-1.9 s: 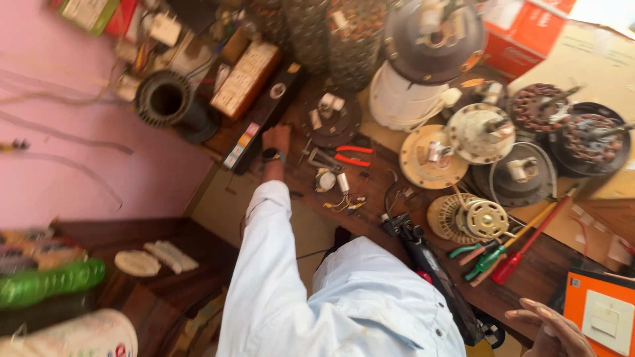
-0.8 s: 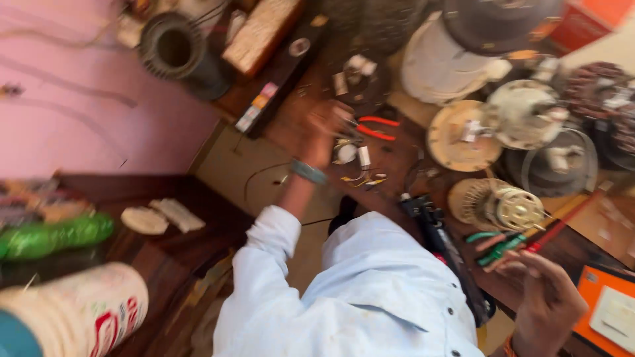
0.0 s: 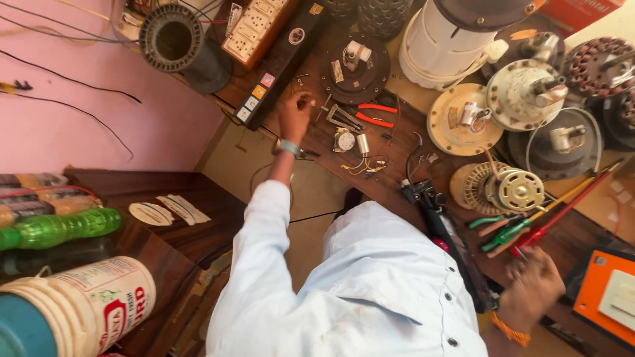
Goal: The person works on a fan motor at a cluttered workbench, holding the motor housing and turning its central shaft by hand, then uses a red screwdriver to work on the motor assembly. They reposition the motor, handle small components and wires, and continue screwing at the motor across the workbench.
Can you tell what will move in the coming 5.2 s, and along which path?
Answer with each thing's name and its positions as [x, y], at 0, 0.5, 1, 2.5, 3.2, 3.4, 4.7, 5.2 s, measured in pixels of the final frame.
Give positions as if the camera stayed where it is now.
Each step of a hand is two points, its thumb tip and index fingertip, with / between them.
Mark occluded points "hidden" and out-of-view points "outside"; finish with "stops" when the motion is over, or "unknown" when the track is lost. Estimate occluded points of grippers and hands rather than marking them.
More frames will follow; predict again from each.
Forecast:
brass-coloured fan motor with vented base: [502, 189] [502, 189] [502, 189] [502, 189] [499, 187] [495, 189] [486, 190] [490, 193]
small metal screw: [520, 253] [516, 281] [526, 288] [569, 213] hidden hidden hidden hidden
left hand: [319, 101]/[316, 93] [311, 108]/[313, 95] [306, 82]/[306, 86] [543, 138]/[550, 137] [498, 177]/[504, 178] [498, 176]/[504, 177] [485, 172]/[493, 179] [477, 170]/[502, 175]
right hand: [536, 249]/[523, 251] [520, 291]/[523, 284] [525, 281]/[530, 279] [574, 216]/[576, 209] [531, 191]/[536, 185] [528, 188]/[530, 179] [513, 268]/[508, 262] [512, 264]/[508, 259]

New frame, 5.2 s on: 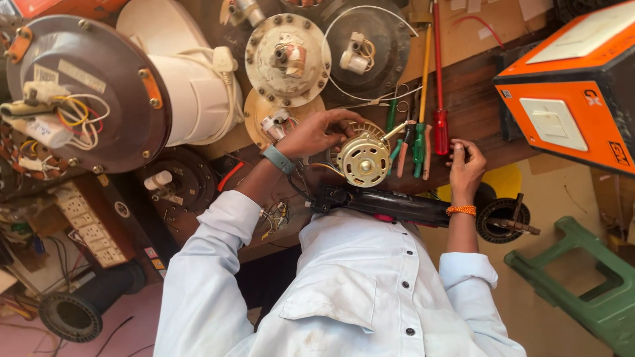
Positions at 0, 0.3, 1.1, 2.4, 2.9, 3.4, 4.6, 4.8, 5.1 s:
long red screwdriver: [440, 89] [440, 89] [440, 89] hidden [445, 140] [551, 132] [562, 167] [564, 174] [541, 169]
brass-coloured fan motor with vented base: [363, 159] [365, 158] [366, 158] [369, 158] [369, 158] [369, 156] [375, 159] stops
left hand: [342, 140]/[361, 122] [340, 146]/[349, 100] [344, 130]/[344, 115] [345, 120]/[345, 109] [330, 123]/[333, 115] [346, 122]/[354, 109] [360, 124]/[363, 117] [364, 127]/[368, 122] [365, 127]/[371, 122]

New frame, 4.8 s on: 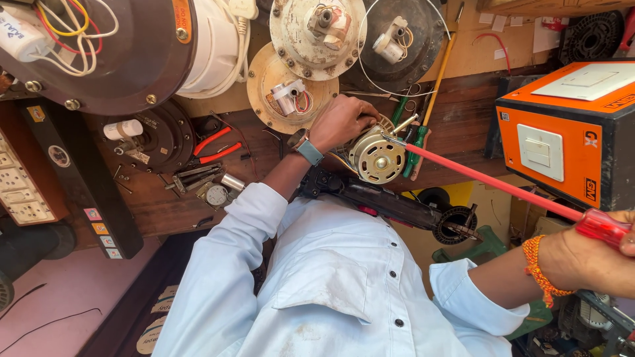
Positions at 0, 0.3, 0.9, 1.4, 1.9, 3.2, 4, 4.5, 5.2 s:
long red screwdriver: [541, 201] [535, 196] [535, 190] [534, 196] [533, 198] [542, 214] [523, 238] [489, 222] [502, 209]
brass-coloured fan motor with vented base: [377, 156] [377, 156] [378, 156] [378, 156] [377, 155] [376, 156] [371, 139] [367, 125] [368, 133]
left hand: [373, 121]/[377, 116] [374, 120]/[379, 116] [372, 122]/[377, 118] [373, 121]/[377, 118] [372, 122]/[377, 119] [373, 122]/[379, 119] [368, 109]/[373, 102] [366, 98]/[363, 94] [365, 104]/[372, 58]
right hand: outside outside outside outside/[630, 251] outside/[634, 250] outside/[618, 251] [495, 204]/[575, 185] [478, 196]/[515, 169] [509, 184]/[548, 145]

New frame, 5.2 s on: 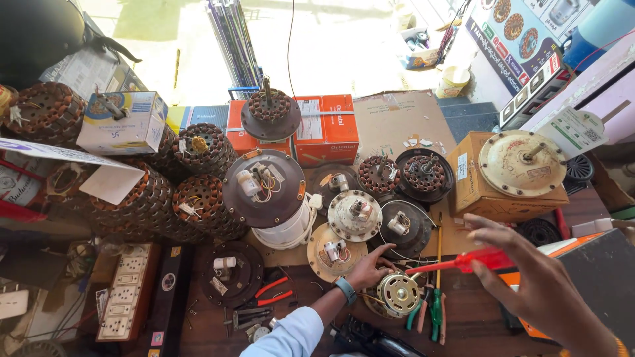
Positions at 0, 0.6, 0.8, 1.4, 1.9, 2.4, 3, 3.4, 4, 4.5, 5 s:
long red screwdriver: [460, 263] [450, 276] [458, 266] [460, 258] [461, 262] [435, 277] [441, 267] [448, 272] [470, 283] stops
brass-coloured fan motor with vented base: [396, 295] [399, 293] [398, 293] [399, 294] [398, 294] [398, 295] [401, 310] stops
left hand: [391, 273]/[392, 242] [391, 270]/[392, 232] [394, 272]/[395, 235] [395, 273]/[400, 271] [396, 272]/[399, 270] [396, 274]/[401, 270] [397, 284]/[411, 284] [404, 291]/[416, 290] [405, 292]/[412, 293] [404, 291]/[414, 288] [405, 295]/[416, 293]
right hand: [479, 275]/[480, 242] [478, 295]/[465, 269] [477, 276]/[489, 243] [474, 262]/[483, 235] [473, 251]/[490, 231] [460, 285]/[448, 249] [469, 255]/[463, 233] [483, 261]/[476, 238] [483, 290]/[491, 244] [489, 292]/[498, 262] [496, 285]/[518, 256]

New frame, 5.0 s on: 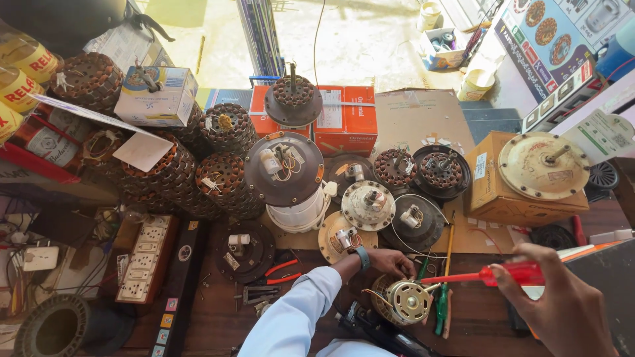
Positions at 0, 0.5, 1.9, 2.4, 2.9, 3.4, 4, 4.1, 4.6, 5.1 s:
long red screwdriver: [482, 276] [479, 278] [477, 285] [467, 286] [469, 278] [474, 280] [487, 284] [475, 292] [478, 290] [486, 287]
right hand: [504, 276]/[529, 250] [504, 280]/[525, 257] [479, 302]/[488, 273] [477, 306]/[478, 276] [480, 290]/[480, 256] [483, 282]/[504, 255] [498, 288]/[523, 262] [483, 310]/[487, 282] [495, 306]/[506, 273] [507, 296]/[525, 268]

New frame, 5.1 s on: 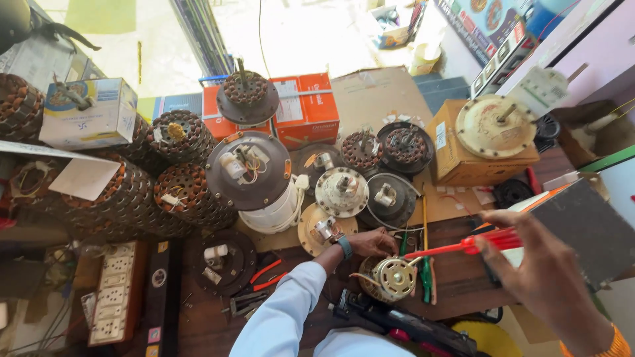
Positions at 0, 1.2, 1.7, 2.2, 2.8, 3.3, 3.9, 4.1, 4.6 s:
long red screwdriver: [464, 246] [450, 255] [458, 248] [450, 257] [450, 261] [462, 247] [459, 252] [451, 255] [460, 251]
right hand: [483, 250]/[495, 221] [467, 269]/[467, 247] [477, 249]/[494, 225] [464, 266]/[464, 235] [467, 275]/[460, 248] [478, 245]/[490, 216] [477, 254]/[493, 223] [466, 274]/[459, 239] [477, 247]/[495, 221]

